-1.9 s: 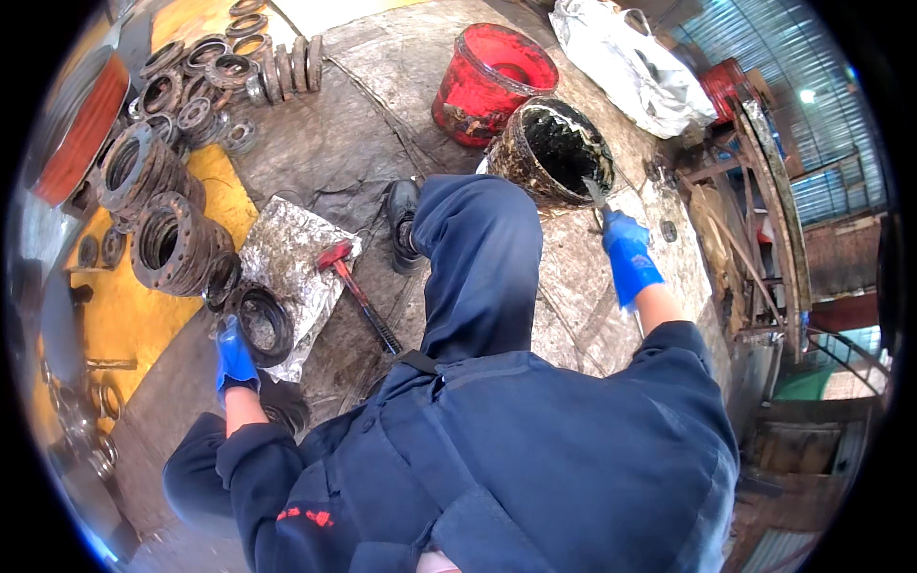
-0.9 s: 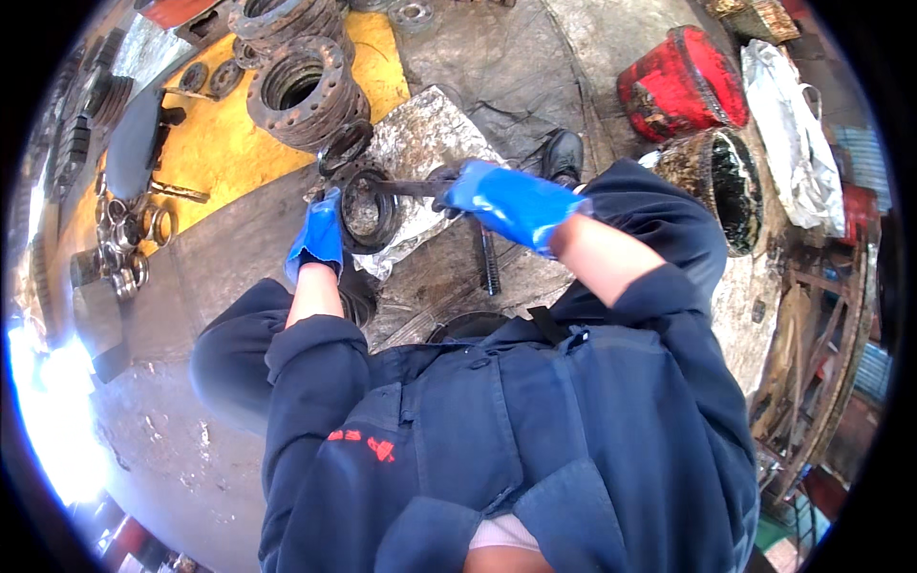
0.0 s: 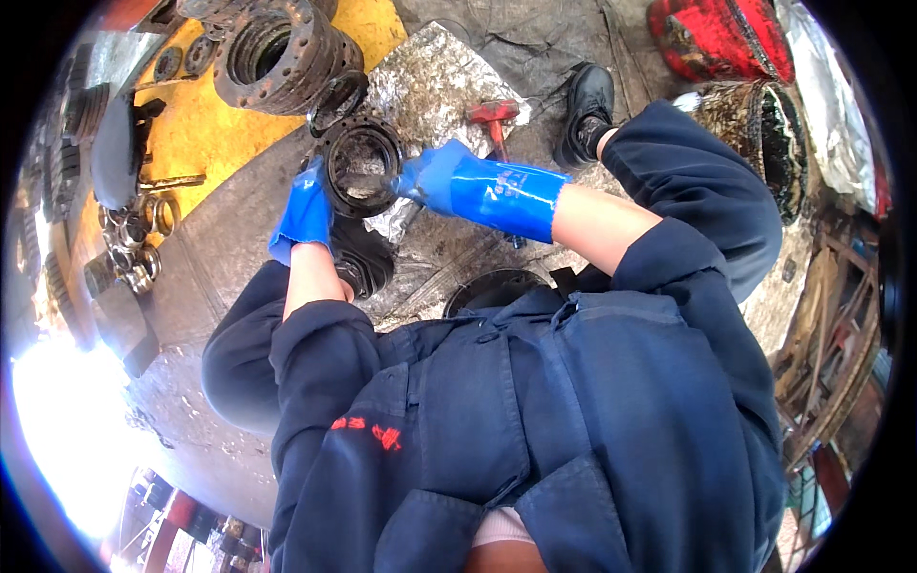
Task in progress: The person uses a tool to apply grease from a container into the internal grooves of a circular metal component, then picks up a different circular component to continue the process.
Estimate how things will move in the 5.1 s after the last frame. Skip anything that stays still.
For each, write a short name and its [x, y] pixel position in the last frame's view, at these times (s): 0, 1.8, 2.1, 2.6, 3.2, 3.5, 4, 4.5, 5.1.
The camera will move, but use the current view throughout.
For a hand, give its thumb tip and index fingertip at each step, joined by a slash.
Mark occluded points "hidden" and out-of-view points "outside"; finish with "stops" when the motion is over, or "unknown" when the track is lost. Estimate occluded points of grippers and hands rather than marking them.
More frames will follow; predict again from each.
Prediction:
long flat metal scraper: [381, 186] [557, 22] [849, 122] [776, 219] [776, 91] [455, 152] [422, 134] [390, 130] [438, 145]
left hand: [323, 161]/[331, 153] [325, 158]/[341, 157] [342, 147]/[356, 151] [342, 151]/[360, 147] [338, 160]/[345, 140] [330, 152]/[349, 142] [327, 166]/[340, 158] [322, 161]/[342, 155] [326, 159]/[344, 151]
right hand: [419, 191]/[393, 184] [621, 35]/[611, 47] [869, 176]/[855, 160] [771, 246]/[774, 242] [803, 155]/[789, 137] [492, 121]/[479, 122] [451, 120]/[444, 126] [407, 132]/[411, 138] [460, 158]/[458, 149]

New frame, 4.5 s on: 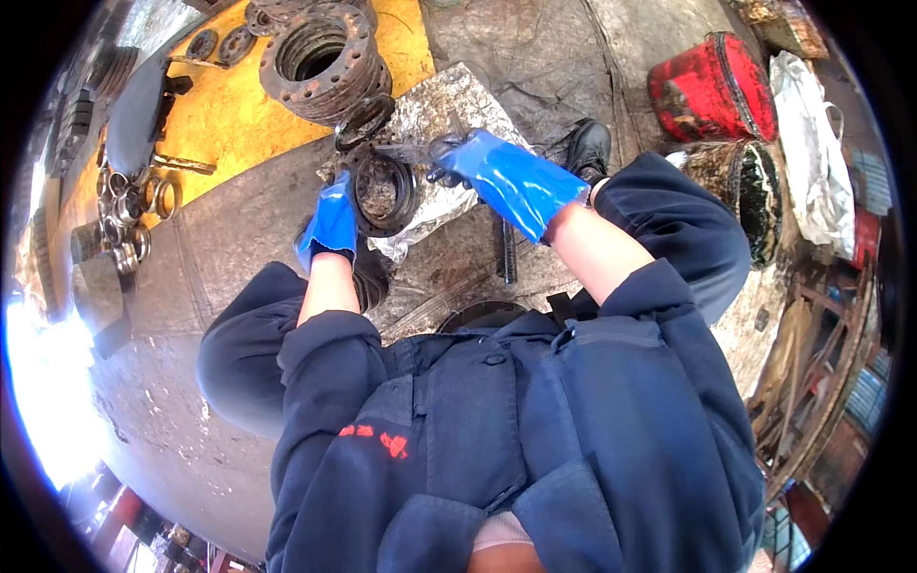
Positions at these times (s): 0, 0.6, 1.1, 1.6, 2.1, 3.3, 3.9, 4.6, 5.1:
long flat metal scraper: [415, 153] [452, 176] [446, 211] [421, 219] [428, 174] [758, 283] [610, 4] outside outside
dark grooved metal flange ring: [381, 193] [380, 188] [379, 187] [374, 189] [385, 190] [401, 194] [394, 197] outside outside
left hand: [341, 174]/[358, 172] [347, 171]/[363, 167] [350, 174]/[362, 166] [343, 174]/[352, 171] [350, 178]/[350, 178] [396, 192]/[397, 189] [373, 171]/[378, 175] [301, 10]/outside outside
right hand: [431, 158]/[432, 164] [470, 191]/[468, 182] [461, 220]/[456, 213] [452, 217]/[448, 223] [469, 170]/[473, 173] [759, 303]/[761, 291] [634, 44]/[622, 27] [680, 48]/[654, 36] [665, 53]/[636, 54]

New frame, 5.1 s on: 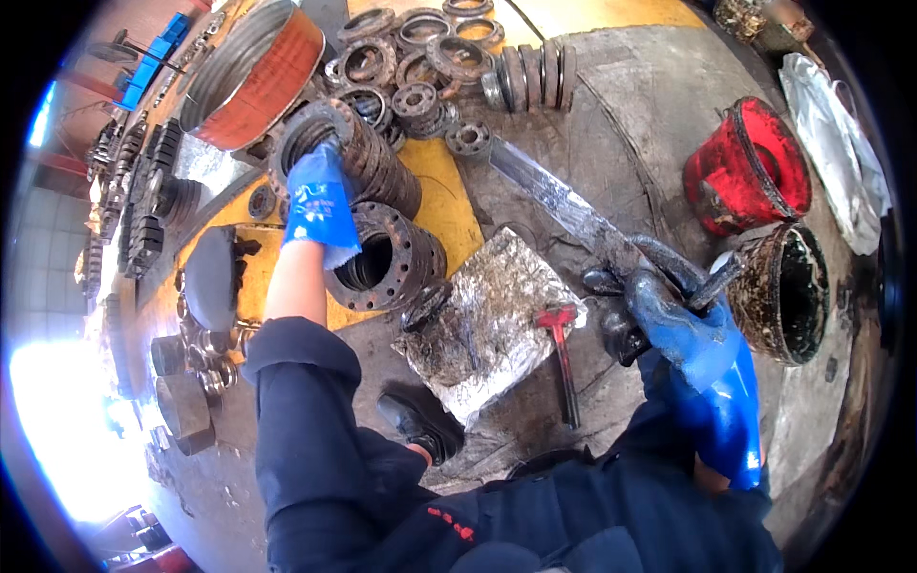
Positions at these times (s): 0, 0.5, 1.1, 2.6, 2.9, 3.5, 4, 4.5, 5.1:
long flat metal scraper: [576, 215] [608, 212] [576, 242] [434, 387] [425, 373] [417, 337] [453, 308] [599, 239] [795, 369]
thin black seal ring: [424, 305] [424, 305] [424, 305] [404, 311] [408, 316] [400, 311] [395, 289] [417, 255] [407, 270]
left hand: [347, 175]/[333, 154] [396, 212]/[385, 191] [397, 337]/[380, 323] [377, 340]/[387, 316] [375, 341]/[386, 319] [390, 329]/[394, 318] [392, 320]/[385, 308] [381, 292]/[382, 270] [368, 308]/[370, 274]
right hand: [665, 302]/[645, 280] [665, 280]/[644, 263] [645, 297]/[626, 285] [504, 421]/[496, 390] [508, 407]/[481, 381] [478, 398]/[455, 344] [466, 355]/[472, 318] [632, 286]/[617, 270] [804, 388]/[799, 380]

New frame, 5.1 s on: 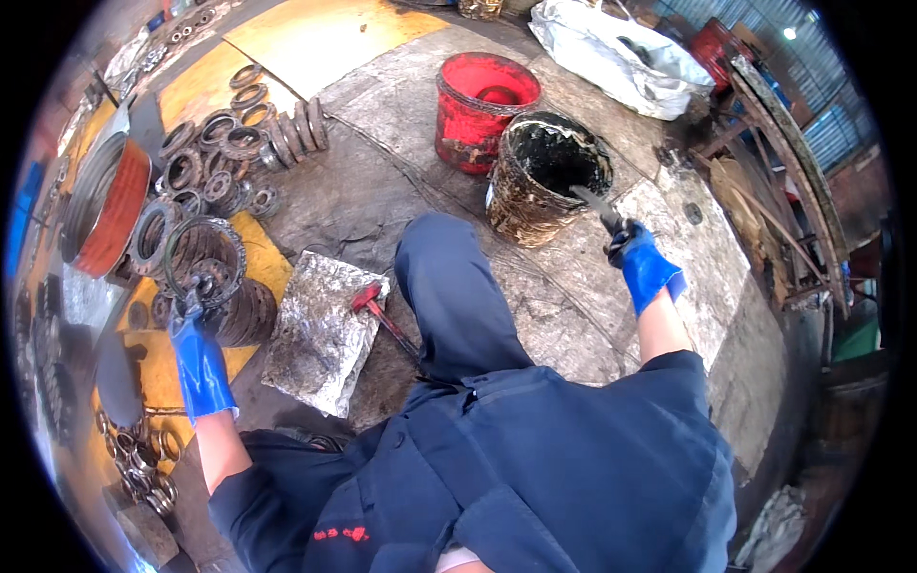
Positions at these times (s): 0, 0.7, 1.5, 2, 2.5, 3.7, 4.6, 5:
long flat metal scraper: [603, 211] [296, 240] [251, 286] [242, 282] [249, 259] [581, 179] [284, 213] [215, 217]
thin black seal ring: [205, 261] [190, 259] [186, 272] [183, 282] [190, 293] [217, 261] [164, 262] [175, 287]
left hand: [193, 295]/[192, 280] [185, 296]/[186, 280] [185, 308]/[182, 295] [180, 308]/[180, 296] [175, 317]/[181, 304] [193, 302]/[199, 285] [158, 306]/[159, 292] [169, 320]/[171, 309]
right hand: [627, 217]/[615, 216] [357, 218]/[350, 214] [275, 284]/[279, 282] [300, 300]/[273, 287] [309, 264]/[270, 261] [605, 192]/[593, 195] [325, 177]/[322, 194] [246, 192]/[251, 200]

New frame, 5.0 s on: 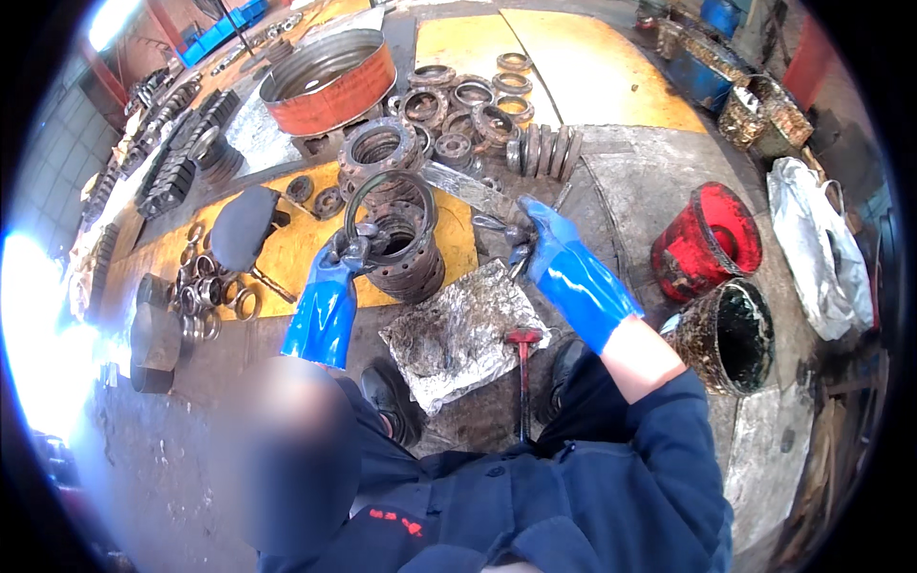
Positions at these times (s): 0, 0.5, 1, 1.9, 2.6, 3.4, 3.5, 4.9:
long flat metal scraper: [476, 193] [441, 247] [428, 289] [451, 266] [466, 246] [450, 271] [448, 270] [741, 380]
thin black seal ring: [390, 218] [408, 250] [394, 287] [394, 299] [378, 264] [365, 232] [363, 226] [389, 209]
left hand: [364, 242]/[371, 232] [386, 248]/[395, 243] [382, 283]/[392, 264] [388, 275]/[395, 265] [352, 244]/[362, 235] [336, 224]/[348, 209] [335, 221]/[346, 206] [356, 203]/[369, 180]
right hand: [520, 197]/[520, 207] [503, 233]/[487, 239] [483, 325]/[458, 294] [507, 288]/[481, 260] [501, 248]/[497, 245] [489, 268]/[482, 271] [487, 269]/[481, 271] [735, 409]/[740, 389]

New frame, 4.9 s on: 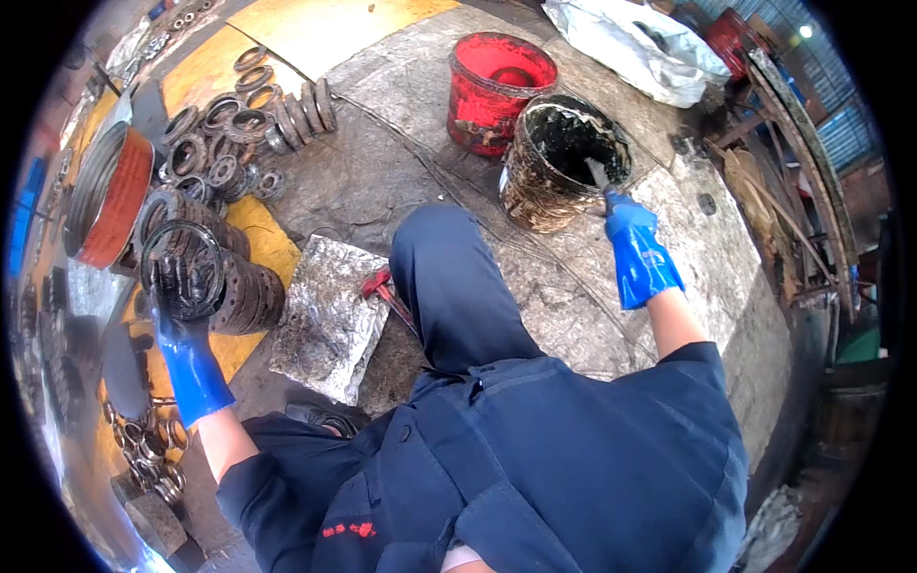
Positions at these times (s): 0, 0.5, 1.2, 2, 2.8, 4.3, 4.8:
long flat metal scraper: [602, 179] [551, 142] [242, 221] [230, 281] [236, 249] [235, 280] [221, 306]
thin black seal ring: [182, 269] [195, 265] [200, 260] [216, 301] [199, 307] [161, 282] [149, 274]
left hand: [155, 286]/[155, 260] [171, 277]/[172, 254] [210, 299]/[208, 285] [190, 300]/[195, 291] [163, 305]/[174, 290] [138, 303]/[142, 277] [124, 315]/[123, 286]
right hand: [615, 207]/[608, 187] [580, 167]/[571, 149] [279, 193]/[270, 206] [287, 287]/[258, 274] [268, 233]/[270, 233] [269, 250]/[267, 254] [267, 276]/[287, 279]

